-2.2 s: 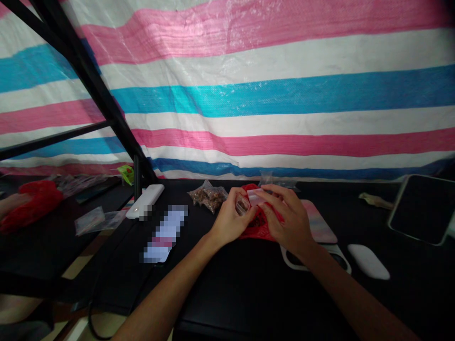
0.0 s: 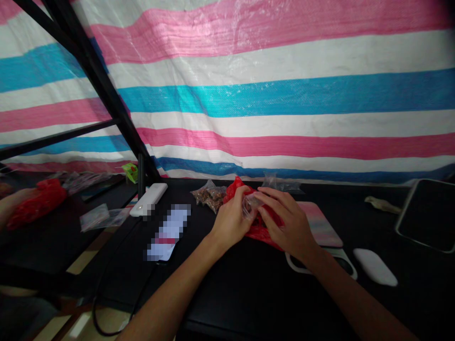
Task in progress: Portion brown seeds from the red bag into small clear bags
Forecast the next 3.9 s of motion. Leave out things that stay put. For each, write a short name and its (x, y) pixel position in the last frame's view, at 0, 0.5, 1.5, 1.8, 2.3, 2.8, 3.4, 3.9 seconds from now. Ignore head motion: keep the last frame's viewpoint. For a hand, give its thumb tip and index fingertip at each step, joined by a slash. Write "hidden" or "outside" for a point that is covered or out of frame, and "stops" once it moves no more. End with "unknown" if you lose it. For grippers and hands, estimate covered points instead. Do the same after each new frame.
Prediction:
small clear zip bag: (247, 207) (235, 199) (233, 202) (231, 200) (227, 192) (245, 205) (237, 202) (236, 211)
small clear scoop cup: (255, 199) (262, 196) (255, 213) (253, 215) (255, 198) (252, 198) (253, 210) (250, 214)
left hand: (256, 209)/(251, 191) (246, 198)/(240, 187) (238, 210)/(242, 197) (243, 208)/(243, 196) (235, 191)/(226, 175) (256, 208)/(250, 185) (243, 204)/(238, 179) (229, 211)/(248, 189)
right hand: (264, 210)/(253, 195) (268, 204)/(259, 190) (260, 217)/(255, 208) (256, 219)/(252, 209) (259, 206)/(258, 196) (265, 207)/(252, 196) (256, 214)/(249, 202) (256, 218)/(249, 209)

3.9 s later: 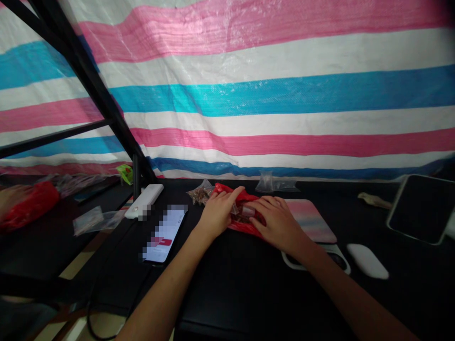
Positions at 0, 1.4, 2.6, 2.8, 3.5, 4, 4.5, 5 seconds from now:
red plastic bag of seeds: (241, 213) (241, 213) (241, 213) (241, 213) (242, 210) (250, 216) (248, 215) (245, 215)
small clear zip bag: (233, 210) (236, 205) (252, 211) (271, 205) (297, 217) (296, 216) (293, 211) (281, 200)
small clear scoop cup: (247, 213) (253, 205) hidden hidden hidden hidden hidden hidden
left hand: (227, 211)/(245, 189) (233, 206)/(243, 189) (257, 225)/(258, 192) (268, 236)/(266, 199) (258, 220)/(255, 229) (245, 197)/(250, 198) (234, 191)/(240, 195) (233, 190)/(240, 194)
right hand: (253, 217)/(246, 208) (257, 208)/(250, 200) (263, 205)/(262, 207) (284, 193)/(282, 192) (296, 190)/(285, 187) (290, 202)/(291, 194) (284, 215)/(287, 197) (278, 204)/(268, 187)

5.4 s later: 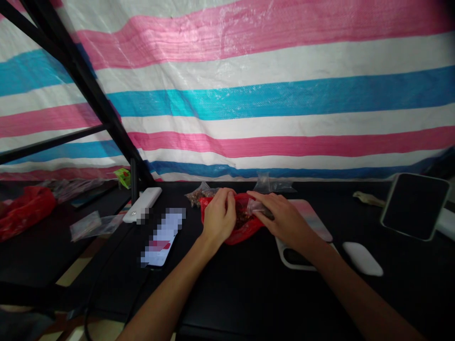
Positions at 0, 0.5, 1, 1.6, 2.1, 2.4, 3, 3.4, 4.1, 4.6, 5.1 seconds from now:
red plastic bag of seeds: (240, 218) (242, 218) (243, 217) (242, 208) (248, 207) (250, 211) (232, 220) stops
small clear zip bag: (259, 207) (259, 210) (287, 204) (292, 207) (294, 208) (294, 209) (241, 200) (225, 192) (225, 196) (241, 206) (221, 198)
small clear scoop cup: hidden hidden hidden hidden hidden hidden hidden hidden (240, 212) (245, 198) (245, 215)
left hand: (232, 192)/(238, 197) (234, 193)/(240, 200) (235, 195)/(241, 201) (254, 216)/(258, 217) (253, 212)/(258, 216) (246, 207)/(251, 211) (253, 208)/(247, 188) (231, 196)/(232, 194) (232, 195)/(230, 193) (252, 208)/(249, 199) (226, 191)/(227, 186)
right hand: (258, 210)/(247, 193) (254, 210)/(246, 194) (285, 201)/(275, 196) (297, 207)/(288, 193) (289, 212)/(285, 192) (285, 215)/(284, 192) (254, 194)/(257, 198) (250, 207)/(241, 201) (243, 215)/(239, 208) (255, 201)/(239, 193) (248, 216)/(241, 211)

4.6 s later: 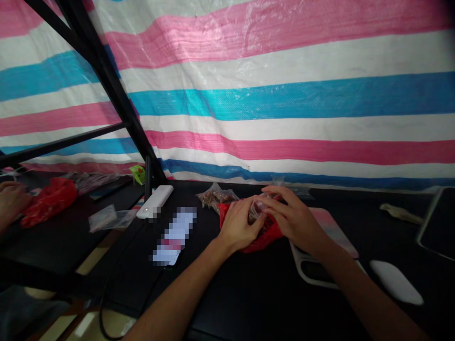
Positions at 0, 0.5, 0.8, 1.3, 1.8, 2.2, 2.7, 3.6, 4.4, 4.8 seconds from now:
red plastic bag of seeds: (257, 232) (257, 232) (257, 232) (257, 232) (257, 232) (257, 232) (257, 232) (267, 230) (267, 226) (265, 226)
small clear zip bag: (254, 211) (234, 201) (234, 205) (238, 202) (249, 209) (250, 215) (257, 205) (316, 230) (315, 225) (311, 222)
small clear scoop cup: (259, 204) (258, 220) (248, 227) (261, 199) (259, 199) hidden hidden (253, 222) stops
left hand: (267, 214)/(263, 204) (240, 195)/(240, 190) (229, 195)/(233, 193) (246, 200)/(245, 196) (260, 207)/(258, 201) (241, 194)/(252, 188) unknown
right hand: (271, 207)/(254, 198) (262, 223)/(254, 217) (246, 234)/(242, 227) (263, 204)/(261, 193) (268, 205)/(256, 195) (249, 227)/(249, 201) (269, 218)/(263, 201) (333, 194)/(325, 189) (315, 227)/(308, 197) (307, 228)/(301, 203)

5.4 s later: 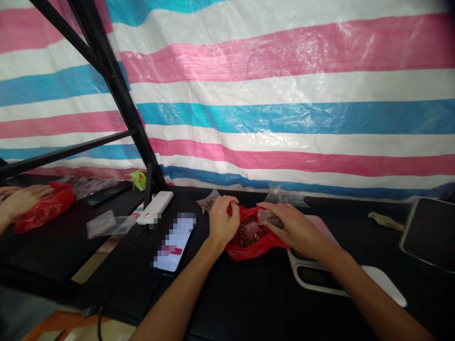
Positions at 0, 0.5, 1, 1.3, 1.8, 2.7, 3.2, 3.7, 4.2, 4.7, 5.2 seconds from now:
small clear zip bag: (269, 218) (270, 220) (279, 215) (297, 225) (305, 227) (304, 226) (300, 224) (286, 221) (270, 227) stops
left hand: (232, 203)/(239, 206) (233, 204)/(240, 206) (232, 204)/(239, 206) (233, 203)/(240, 206) (232, 204)/(239, 205) (232, 204)/(237, 206) (235, 206)/(241, 209) (274, 228)/(272, 223) (264, 217)/(265, 224) (259, 214)/(259, 227) (268, 222)/(267, 225)
right hand: (267, 222)/(256, 206) (269, 222)/(257, 209) (278, 218)/(267, 205) (300, 229)/(285, 213) (317, 219)/(301, 207) (316, 231)/(294, 208) (306, 231)/(289, 208) (277, 224)/(281, 202) (281, 224)/(281, 207) (280, 225)/(282, 216) (281, 224)/(284, 210)

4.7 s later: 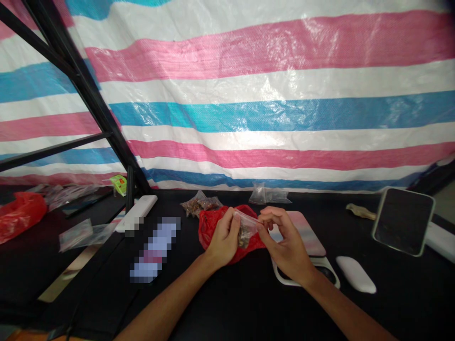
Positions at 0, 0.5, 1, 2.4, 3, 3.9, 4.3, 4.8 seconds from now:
red plastic bag of seeds: (230, 232) (230, 232) (230, 232) (230, 232) (230, 232) (230, 232) (234, 232) (233, 223)
small clear zip bag: (246, 229) (245, 228) (247, 229) (222, 200) (202, 198) (199, 199) (199, 199) hidden
left hand: (239, 213)/(240, 226) (248, 221)/(249, 223) (251, 223)/(251, 229) (214, 194)/(215, 196) (200, 197)/(201, 197) (215, 203)/(209, 208) (218, 238)/(228, 213) (210, 210)/(216, 191)
right hand: (259, 223)/(261, 214) (260, 222)/(263, 208) (259, 224)/(262, 209) (262, 221)/(265, 202) (269, 214)/(263, 204) (257, 231)/(249, 224) (256, 245)/(245, 244) (257, 239)/(250, 237)

